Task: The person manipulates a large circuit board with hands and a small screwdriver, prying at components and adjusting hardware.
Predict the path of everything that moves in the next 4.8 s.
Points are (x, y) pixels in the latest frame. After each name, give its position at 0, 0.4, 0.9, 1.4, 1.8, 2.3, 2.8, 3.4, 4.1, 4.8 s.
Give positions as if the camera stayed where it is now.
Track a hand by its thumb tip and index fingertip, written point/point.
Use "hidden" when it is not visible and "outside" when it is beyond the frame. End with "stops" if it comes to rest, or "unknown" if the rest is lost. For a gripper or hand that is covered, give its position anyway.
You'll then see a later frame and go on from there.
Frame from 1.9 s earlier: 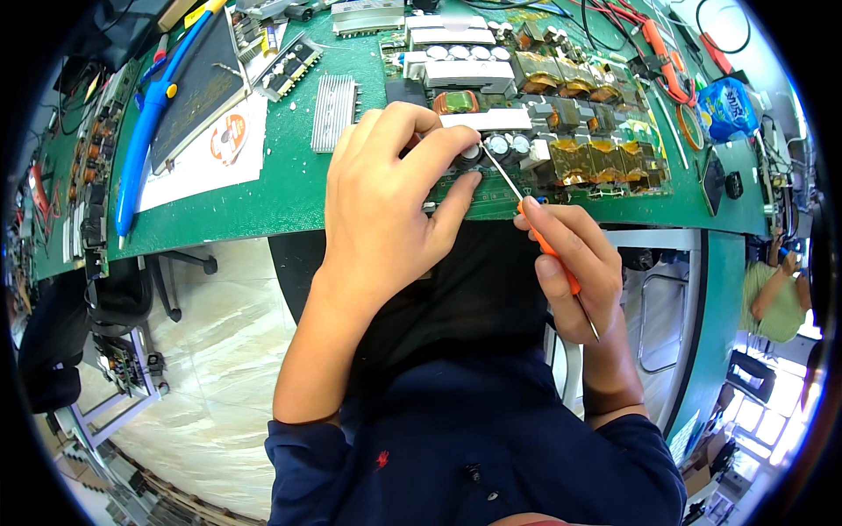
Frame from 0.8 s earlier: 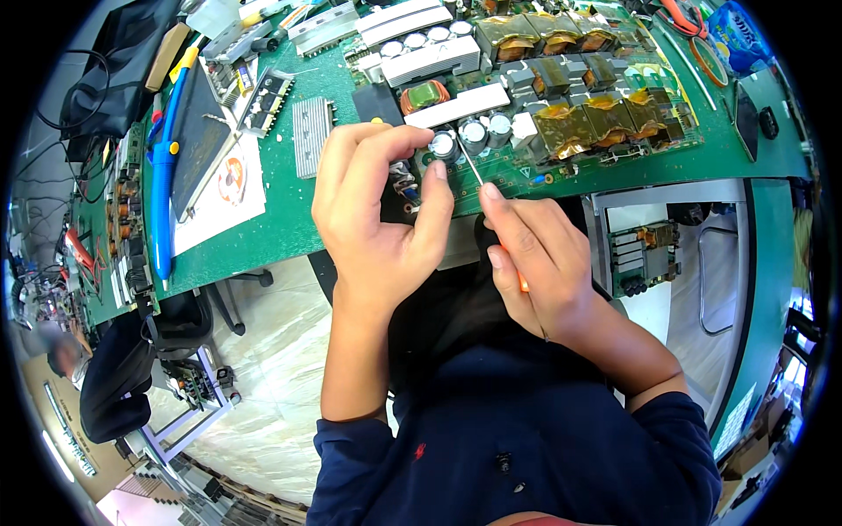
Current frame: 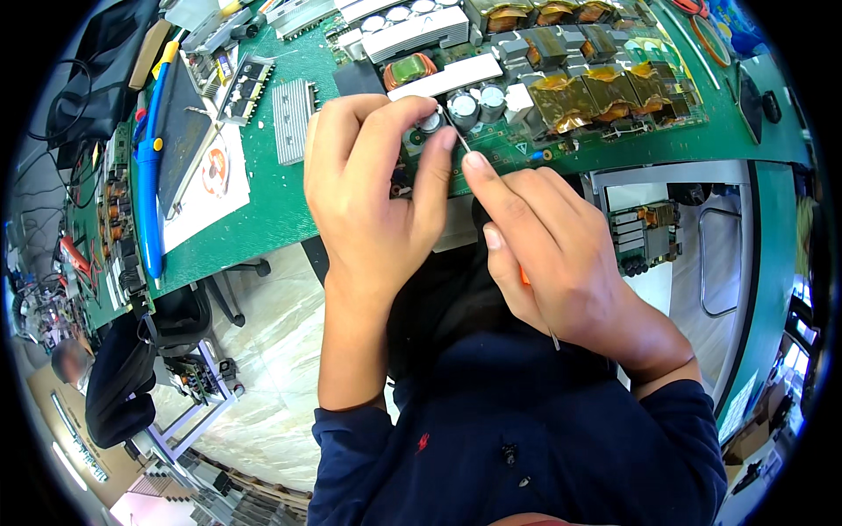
orange-handled screwdriver: (504, 233) (534, 225) (550, 209) (510, 216) (489, 229) (537, 218) (544, 209) (630, 228) (623, 228) (628, 222)
black cylindrical capacitor with silver top: (430, 121) (429, 124) (427, 127) (419, 129) (425, 126) (421, 133) (412, 134) (414, 137) (402, 138) (282, 120)
left hand: (435, 130)/(424, 101) (435, 127)/(432, 104) (433, 134)/(425, 110) (420, 138)/(409, 114) (425, 135)/(423, 107) (428, 134)/(420, 112) (419, 139)/(407, 117) (411, 141)/(395, 122) (401, 162)/(381, 139) (294, 138)/(254, 140)
right hand: (503, 227)/(469, 155) (518, 221)/(482, 155) (539, 219)/(489, 150) (510, 235)/(474, 160) (489, 239)/(456, 163) (532, 224)/(477, 154) (534, 220)/(484, 149) (631, 268)/(617, 192) (624, 267)/(610, 190) (636, 259)/(614, 186)

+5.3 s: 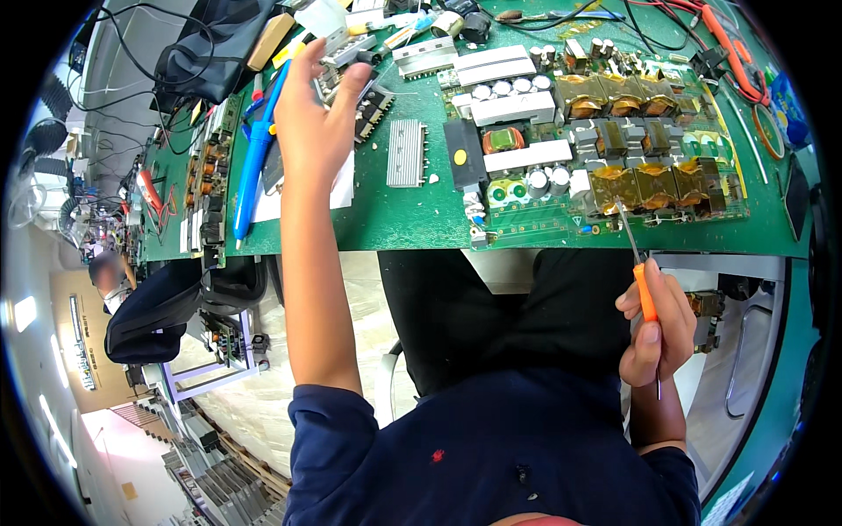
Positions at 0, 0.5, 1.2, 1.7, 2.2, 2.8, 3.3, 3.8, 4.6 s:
orange-handled screwdriver: (645, 293) (610, 288) (589, 301) (561, 299) (549, 299) (551, 294) (507, 283) (545, 289) (509, 282)
left hand: (363, 66)/(329, 49) (480, 200)/(463, 171) (501, 203)/(476, 169) (502, 209)/(482, 173) (518, 210)/(516, 178) (527, 190)/(526, 157) (487, 184)/(499, 165) (483, 188)/(485, 181) (482, 192)/(482, 185)
right hand: (647, 325)/(643, 257) (596, 295)/(605, 249) (577, 301)/(577, 259) (543, 297)/(558, 259) (529, 289)/(547, 253) (527, 283)/(549, 238) (445, 291)/(536, 206) (497, 305)/(546, 220) (445, 296)/(528, 201)

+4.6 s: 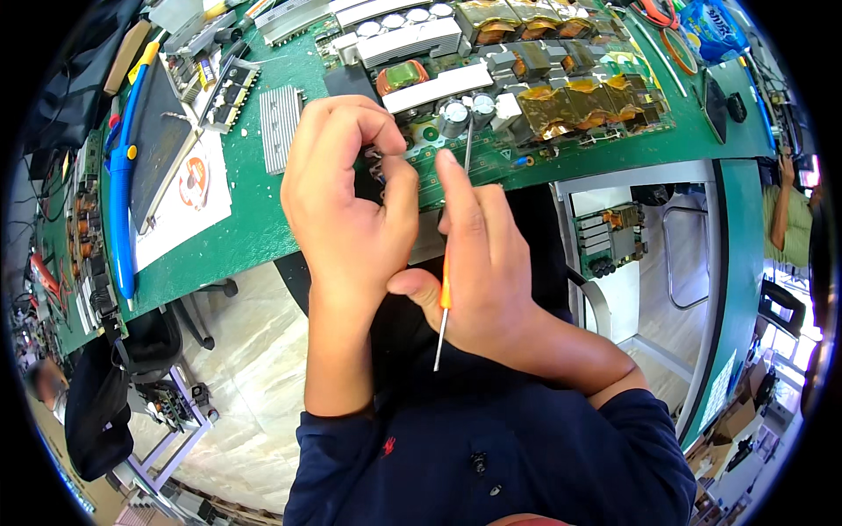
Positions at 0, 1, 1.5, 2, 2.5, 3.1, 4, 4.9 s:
orange-handled screwdriver: (450, 250) (457, 248) (528, 233) (475, 249) (538, 227) (556, 215) (502, 241) (534, 224)
left hand: (385, 152)/(386, 142) (388, 155)/(385, 146) (387, 155)/(381, 151) (388, 155)/(385, 148) (388, 157)/(382, 153) (385, 156)/(378, 147) (388, 154)/(382, 140) (442, 144)/(452, 103)
right hand: (375, 290)/(449, 147) (393, 272)/(451, 147) (484, 261)/(492, 153) (419, 260)/(462, 146) (498, 253)/(489, 151) (526, 255)/(501, 144) (458, 251)/(467, 147) (492, 236)/(491, 142)

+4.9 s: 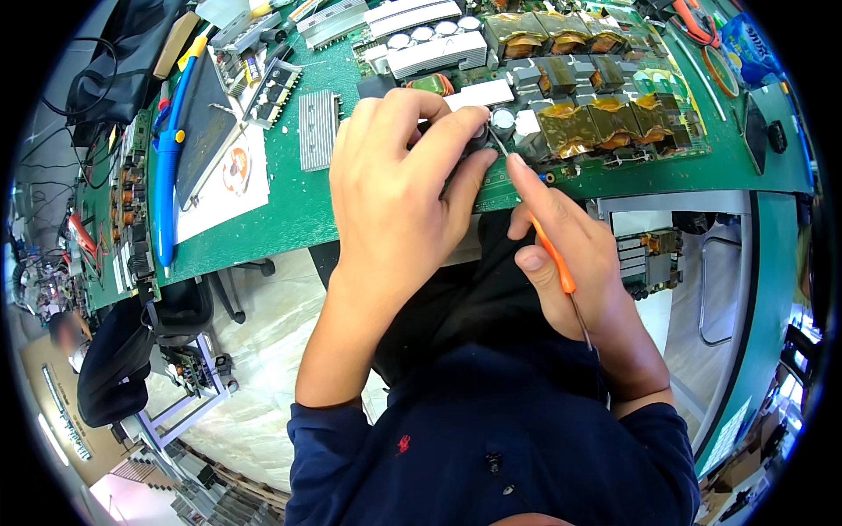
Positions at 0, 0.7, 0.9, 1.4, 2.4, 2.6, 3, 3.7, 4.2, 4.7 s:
orange-handled screwdriver: (546, 241) (532, 245) (523, 241) (508, 248) (576, 215) (551, 233) (525, 243) (533, 242) (585, 211) (590, 197)
left hand: (466, 155)/(474, 116) (447, 144)/(459, 111) (441, 141)/(442, 106) (407, 137)/(412, 81) (398, 138)/(400, 105) (399, 138)/(401, 105) unknown
right hand: (505, 249)/(509, 157) (496, 227)/(495, 153) (500, 229)/(501, 160) (491, 237)/(487, 170) (560, 220)/(521, 151) (536, 230)/(511, 163) (503, 228)/(490, 159) (515, 225)/(494, 160) (565, 209)/(520, 151) (569, 192)/(521, 141)

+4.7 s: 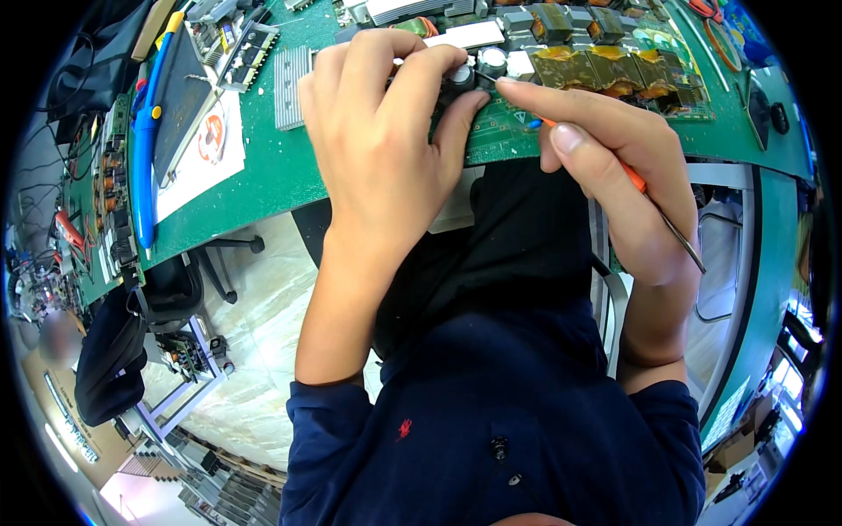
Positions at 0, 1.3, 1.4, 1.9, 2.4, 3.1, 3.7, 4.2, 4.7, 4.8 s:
orange-handled screwdriver: (595, 149) (524, 193) (521, 195) (502, 197) (572, 164) (596, 147) (546, 191) (542, 188) (516, 199) (503, 204)
black cylindrical capacitor with silver top: (459, 78) (453, 74) (453, 74) (453, 74) (453, 74) (455, 78) (444, 87) (438, 91) (440, 84) (440, 84)
left hand: (455, 91)/(454, 55) (436, 99)/(435, 43) (436, 99)/(437, 37) (398, 102)/(416, 39) (429, 107)/(452, 36) (452, 86)/(440, 57) (454, 96)/(433, 67) (441, 102)/(426, 71) (451, 113)/(401, 46) (452, 109)/(414, 53)
right hand: (571, 141)/(515, 87) (495, 180)/(480, 107) (492, 182)/(480, 106) (490, 184)/(461, 108) (559, 172)/(496, 100) (567, 149)/(521, 105) (529, 190)/(488, 114) (527, 190)/(490, 112) (486, 195)/(497, 113) (487, 198)/(490, 118)

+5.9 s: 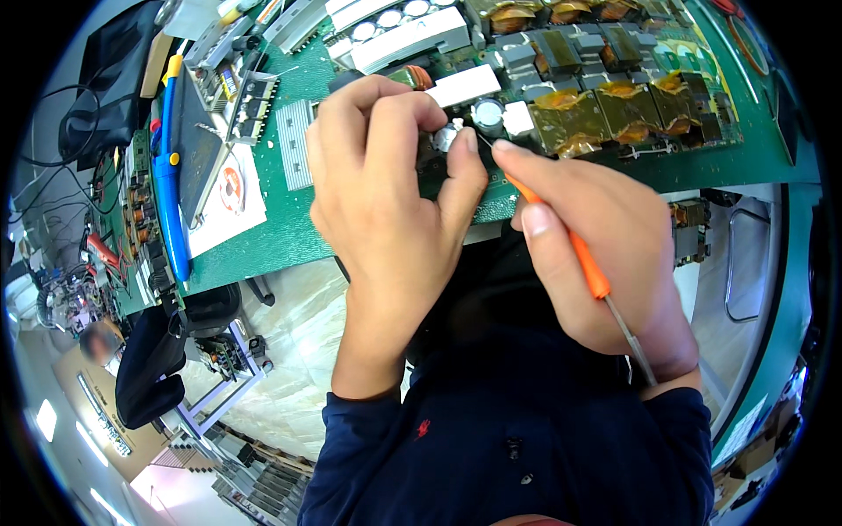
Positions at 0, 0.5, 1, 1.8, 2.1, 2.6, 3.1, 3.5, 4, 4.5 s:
orange-handled screwdriver: (566, 234) (518, 258) (542, 239) (570, 263) (598, 276) (553, 261) (527, 252) (557, 235) (569, 224) (560, 239)
left hand: (450, 132)/(423, 118) (437, 171)/(435, 121) (466, 140)/(436, 115) (456, 147)/(432, 124) (458, 147)/(429, 125) (448, 152)/(419, 125) (367, 179)/(349, 140) (404, 168)/(374, 128) (462, 145)/(449, 113) (445, 154)/(427, 130)
right hand: (533, 216)/(495, 149) (514, 245)/(485, 170) (540, 236)/(489, 162) (558, 266)/(518, 196) (574, 280)/(552, 223) (531, 264)/(531, 203) (508, 246)/(510, 186) (536, 234)/(516, 174) (550, 230)/(521, 164) (538, 242)/(515, 181)

